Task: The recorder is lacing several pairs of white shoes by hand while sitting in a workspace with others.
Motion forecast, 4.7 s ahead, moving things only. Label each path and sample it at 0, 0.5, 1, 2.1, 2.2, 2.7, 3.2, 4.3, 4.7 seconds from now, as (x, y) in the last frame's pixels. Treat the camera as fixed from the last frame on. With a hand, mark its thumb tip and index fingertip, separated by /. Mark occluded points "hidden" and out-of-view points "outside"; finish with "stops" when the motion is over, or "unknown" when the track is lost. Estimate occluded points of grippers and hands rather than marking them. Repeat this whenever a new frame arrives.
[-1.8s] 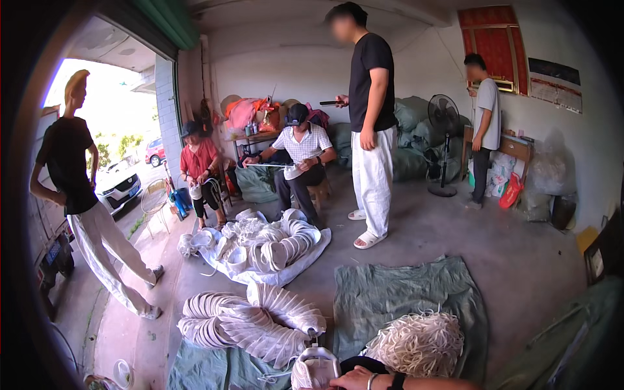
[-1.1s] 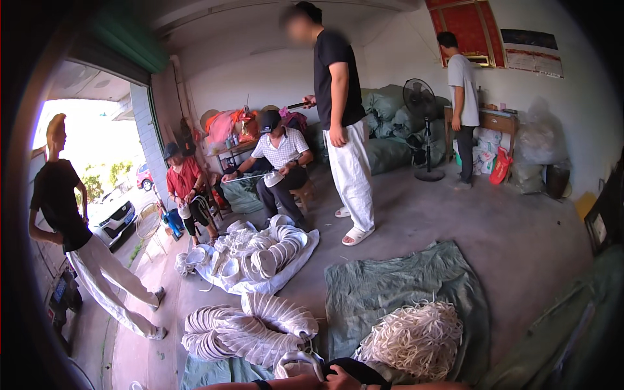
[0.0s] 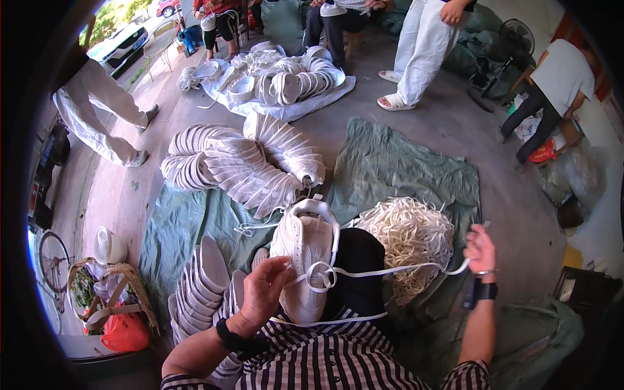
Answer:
white shoelace: (375, 272) (332, 279) (342, 299) (367, 270) (369, 271) hidden hidden (314, 234) (329, 230)
white shoe upper: (304, 265) (307, 264) (314, 250) (304, 229) (305, 231) (304, 230) (307, 233) (304, 235) (306, 253)
left hand: (287, 273)/(286, 261) (295, 284)/(297, 279) (303, 273)/(300, 273) (286, 270)/(296, 247) (290, 271)/(299, 254) (292, 274)/(284, 268) (294, 274)/(288, 267) (303, 267)/(294, 257) (299, 268)/(296, 261)
right hand: (478, 230)/(474, 226) (373, 314)/(381, 317) (318, 257)/(319, 272) (297, 273)/(298, 271) (298, 272)/(299, 270) (299, 268)/(293, 268) (297, 264)/(302, 262) (346, 198)/(342, 198) (367, 192)/(361, 198)

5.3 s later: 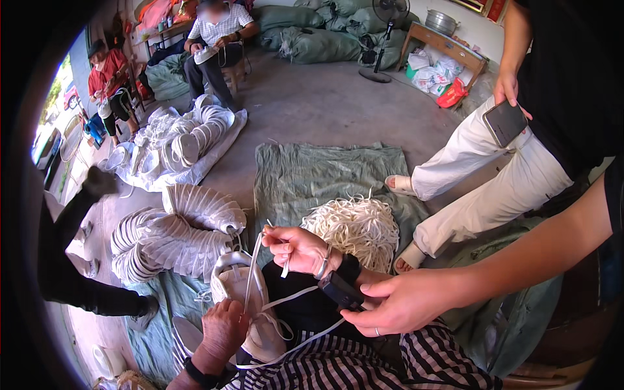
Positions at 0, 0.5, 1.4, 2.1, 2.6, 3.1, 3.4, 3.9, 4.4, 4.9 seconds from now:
white shoelace: (251, 283) (252, 281) (250, 313) (255, 283) (356, 223) (291, 284) (261, 296) (262, 294) (247, 286) (253, 291)
white shoe upper: (249, 307) (247, 308) (241, 316) (241, 323) (241, 323) (241, 323) (243, 315) stops
left hand: (245, 316)/(239, 314) (245, 316)/(238, 316) (226, 309)/(241, 311) (257, 316)/(232, 281) (252, 296)/(249, 275) (273, 294)/(281, 296) (250, 319)/(250, 315) (261, 326)/(261, 313) (260, 336)/(237, 316) (252, 325)/(248, 317)
right hand: (269, 228)/(267, 232) (272, 228)/(269, 230) (242, 256)/(239, 264) (239, 236)/(233, 245) (497, 38)/(482, 18) (312, 227)/(302, 220) (280, 303)/(279, 307) (273, 316)/(276, 319) (240, 237)/(251, 246) (270, 289)/(279, 294)

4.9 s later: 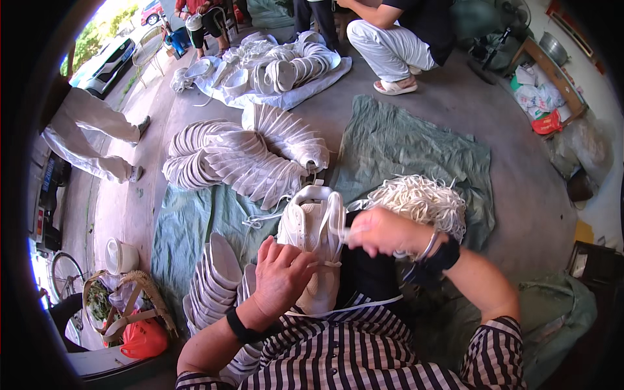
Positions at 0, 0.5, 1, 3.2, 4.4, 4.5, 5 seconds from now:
white shoelace: (330, 234) (332, 237) (333, 217) (326, 239) (331, 262) (324, 262) (319, 261)
white shoe upper: (314, 253) (315, 251) (314, 248) (307, 211) (309, 254) stops
left hand: (311, 269)/(310, 259) (306, 272)/(306, 261) (324, 272)/(325, 265) (316, 254)/(317, 239) (108, 257)/(110, 257) (104, 259)/(106, 259) (282, 241)/(283, 244)
right hand: (350, 238)/(355, 247) (332, 263)/(336, 272) (370, 180)/(369, 198) (346, 341)/(343, 336) (511, 261)/(509, 265) (503, 259)/(501, 263) (353, 246)/(350, 240)

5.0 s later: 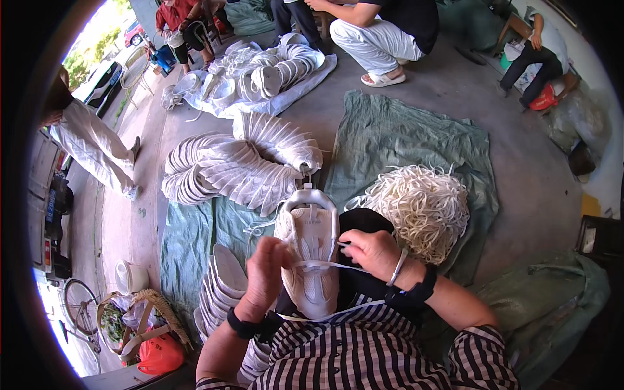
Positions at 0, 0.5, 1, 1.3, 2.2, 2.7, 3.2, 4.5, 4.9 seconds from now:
white shoe upper: (310, 258) (311, 257) (313, 259) (312, 257) (309, 244) (307, 221) (305, 224) (307, 258) (307, 258)
left hand: (279, 248)/(280, 250) (283, 262)/(287, 258) (295, 271)/(297, 279) (297, 265)/(299, 275) (300, 262)/(298, 256) (298, 263)/(308, 244) (316, 233)/(320, 230) (138, 230)/(143, 222) (218, 231)/(219, 226)
right hand: (349, 246)/(346, 240) (342, 257)/(346, 257) (338, 263)/(341, 262) (336, 263)/(340, 261) (332, 262)/(335, 254) (332, 259)/(326, 247) (336, 261)/(329, 248) (477, 185)/(472, 185) (430, 211)/(424, 213)

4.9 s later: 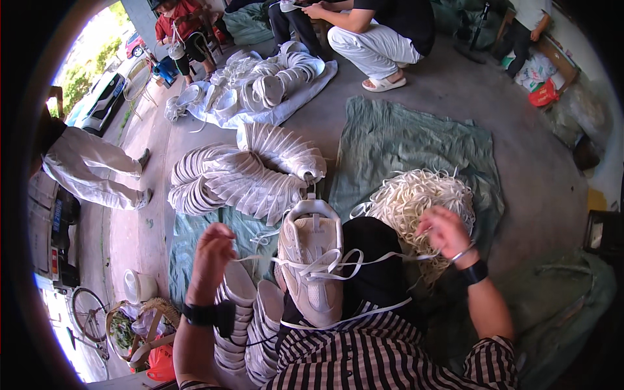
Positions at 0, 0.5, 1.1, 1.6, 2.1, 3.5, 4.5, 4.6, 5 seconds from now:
white shoelace: (320, 265) (341, 272) (332, 263) (330, 263) (334, 261) (312, 268) (322, 268) stops
left hand: (224, 242)/(225, 237) (311, 271)/(318, 265) (300, 288)/(302, 280) (300, 266)/(300, 262) (300, 276)/(292, 261) (170, 232)/(169, 227) (285, 265)/(290, 254) (281, 262)/(286, 252) (298, 274)/(298, 276)
right hand: (434, 217)/(428, 220) (364, 283)/(360, 282) (379, 233)/(376, 240) (376, 232)/(373, 241) (422, 212)/(419, 214) (359, 272)/(363, 274) (350, 260)/(351, 258) stops

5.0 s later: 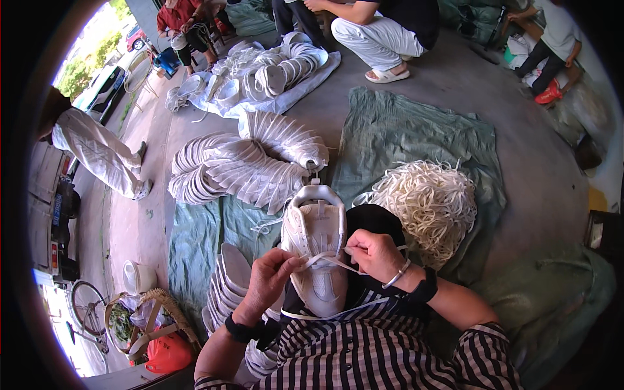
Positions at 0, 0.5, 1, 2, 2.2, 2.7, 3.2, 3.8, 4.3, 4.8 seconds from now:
white shoelace: (324, 257) (322, 257) (327, 257) (313, 258) (311, 254) (301, 252) (307, 260) (318, 251) (330, 245) (332, 251)
white shoe upper: (316, 256) (316, 256) (317, 255) (316, 246) (316, 243) (315, 244) (317, 258) stops
left hand: (299, 262)/(299, 263) (296, 254)/(299, 259) (303, 258)/(301, 259) (315, 234)/(317, 225) (312, 231)/(313, 228) (299, 216)/(307, 220) (300, 234)/(317, 235) (243, 241)/(259, 252) (287, 231)/(301, 241) (305, 261)/(308, 254)
right hand: (348, 248)/(350, 247) (349, 251)/(347, 248) (349, 250)/(348, 249) (336, 243)/(332, 236) (336, 238)/(332, 233) (304, 240)/(298, 239) (341, 237)/(329, 252) (448, 198)/(443, 203) (418, 197)/(413, 205) (359, 249)/(356, 249)

